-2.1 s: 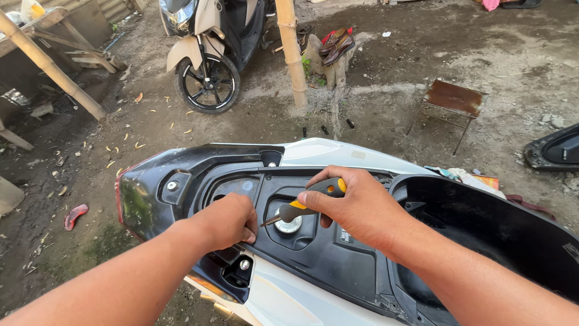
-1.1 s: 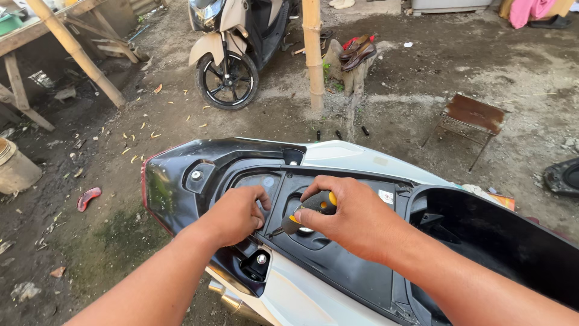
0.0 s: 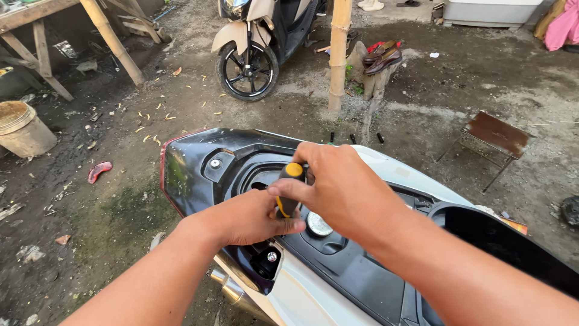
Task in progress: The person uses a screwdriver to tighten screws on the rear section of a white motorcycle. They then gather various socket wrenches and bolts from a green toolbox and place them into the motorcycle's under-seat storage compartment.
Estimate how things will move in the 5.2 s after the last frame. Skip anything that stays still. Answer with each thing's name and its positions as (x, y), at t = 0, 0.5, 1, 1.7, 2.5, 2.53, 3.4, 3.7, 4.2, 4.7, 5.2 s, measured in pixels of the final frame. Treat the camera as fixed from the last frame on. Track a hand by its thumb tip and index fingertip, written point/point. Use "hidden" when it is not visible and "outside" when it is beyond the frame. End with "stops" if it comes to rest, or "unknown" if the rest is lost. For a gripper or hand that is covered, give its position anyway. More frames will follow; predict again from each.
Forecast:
yellow and grey screwdriver: (289, 190) (296, 193) (287, 193) (289, 189) (279, 192) (282, 193) (334, 187) (381, 175) (407, 189) (493, 211) (515, 272)
left hand: (297, 229)/(274, 226) (306, 230)/(303, 222) (294, 229)/(300, 207) (305, 189)/(287, 179) (298, 193)/(283, 182) (298, 193)/(284, 181) (285, 220)/(275, 176) (288, 222)/(267, 193) (405, 221)/(404, 234) (468, 253)/(473, 249) (461, 222)/(487, 233)
right hand: (276, 188)/(299, 176) (279, 194)/(315, 189) (295, 205)/(286, 186) (297, 201)/(281, 182) (282, 212)/(261, 185) (283, 211)/(262, 186) (336, 171)/(345, 166) (423, 170)/(408, 185) (452, 201)/(430, 198) (552, 239)/(517, 217) (545, 312)/(523, 283)

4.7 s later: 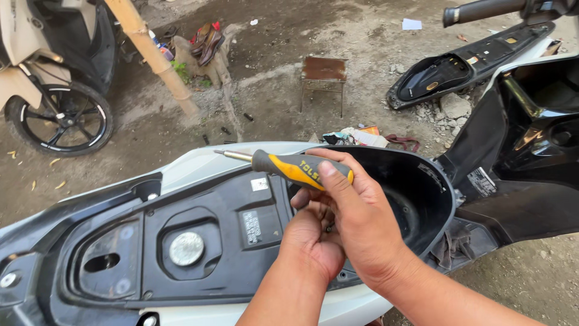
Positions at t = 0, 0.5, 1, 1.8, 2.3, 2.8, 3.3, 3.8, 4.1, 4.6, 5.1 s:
yellow and grey screwdriver: (288, 167) (333, 200) (382, 222) outside (547, 284) (494, 261) (441, 240) (453, 235) (457, 238) stops
grey rag: hidden hidden hidden (446, 236) (446, 236) (446, 236) (446, 236) (439, 243) (448, 230) (430, 238) (459, 254)
left hand: (320, 196)/(318, 192) (297, 177)/(317, 175) (341, 237)/(338, 220) (524, 312)/(520, 302) (498, 283)/(487, 270) (468, 258)/(461, 250) (430, 237)/(427, 229) (415, 251)/(413, 246) (427, 234)/(428, 232) (427, 234)/(423, 230) (566, 228)/(543, 211)
right hand: (327, 169)/(308, 161) (361, 219)/(349, 202) (380, 245)/(377, 233) outside/(572, 302) (553, 281)/(530, 272) (500, 259)/(485, 253) (450, 249)/(442, 235) (463, 245)/(464, 229) (443, 245)/(442, 239) (461, 257)/(448, 251) (541, 209)/(493, 212)

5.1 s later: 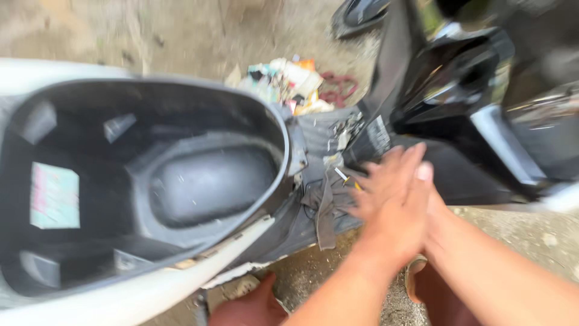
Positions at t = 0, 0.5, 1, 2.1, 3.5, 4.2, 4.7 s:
left hand: (427, 172)/(415, 146) outside outside/(330, 311) unknown
right hand: (409, 144)/(362, 150) (530, 232)/(479, 213) outside/(453, 311) unknown

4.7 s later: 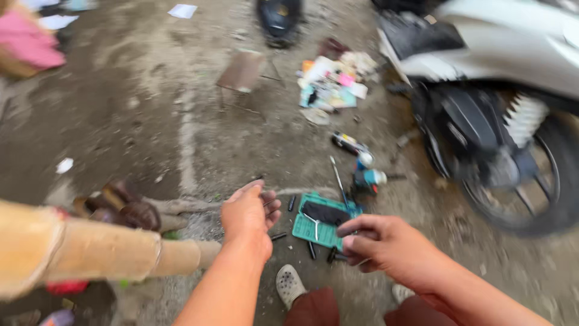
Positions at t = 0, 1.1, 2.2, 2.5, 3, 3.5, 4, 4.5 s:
black cloth: (324, 213) (324, 213) (324, 213) (324, 213) (324, 213) (330, 185) (300, 177) (312, 170)
left hand: (256, 188)/(261, 182) (263, 153)/(269, 172) (274, 183)/(278, 188) (289, 173)/(292, 174) (303, 182)/(300, 165) (325, 195)/(325, 195) (316, 177)/(318, 176) (322, 172)/(318, 171)
right hand: (342, 241)/(336, 241) (306, 202)/(304, 209) (323, 199)/(320, 204) (326, 188)/(324, 188) (331, 178)/(329, 180) (329, 182)/(330, 182) (332, 187)/(333, 180) (331, 182)/(331, 176)

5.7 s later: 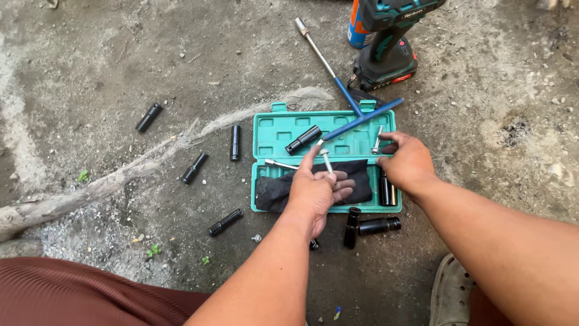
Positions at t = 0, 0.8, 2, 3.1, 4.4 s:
black cloth: (303, 187) (303, 187) (303, 187) (303, 187) (320, 205)
long silver bolt: (327, 163) (336, 178) (367, 201) (429, 209) (434, 175)
long silver bolt: (377, 139) (383, 132) (410, 141) (417, 179) (425, 156)
left hand: (334, 176)/(318, 149) (310, 156)/(320, 146) (343, 162)/(345, 143) (363, 151)/(386, 159) (306, 201)/(286, 189)
right hand: (378, 159)/(381, 138) (388, 135)/(375, 139) (406, 148)/(395, 151) (411, 139)/(395, 157) (426, 153)/(403, 145)

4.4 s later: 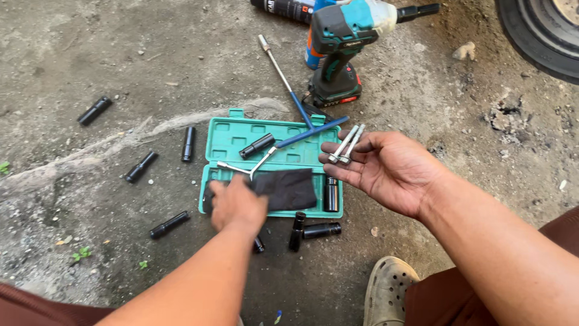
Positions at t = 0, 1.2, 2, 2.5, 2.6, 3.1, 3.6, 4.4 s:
black cloth: (271, 191) (240, 165) (227, 168) stops
long silver bolt: (344, 144) (351, 141) (342, 142) (338, 163) (335, 161) (341, 166) (321, 177) (306, 169)
long silver bolt: (354, 144) (363, 145) (356, 145) (349, 167) (349, 167) (348, 174) (327, 177) (312, 168)
left hand: (262, 193)/(244, 182) (235, 163)/(221, 162) (274, 141)/(280, 143) (334, 172)/(330, 175) (334, 171)/(331, 178) (345, 178)/(348, 185) (325, 188)/(326, 196) (307, 181)/(313, 193)
right hand: (356, 143)/(340, 138) (359, 132)/(352, 135) (351, 133)/(346, 136) (345, 158)/(341, 159) (346, 157)/(342, 162) (350, 154)/(342, 167) (346, 164)/(340, 160) (343, 167)/(339, 168)

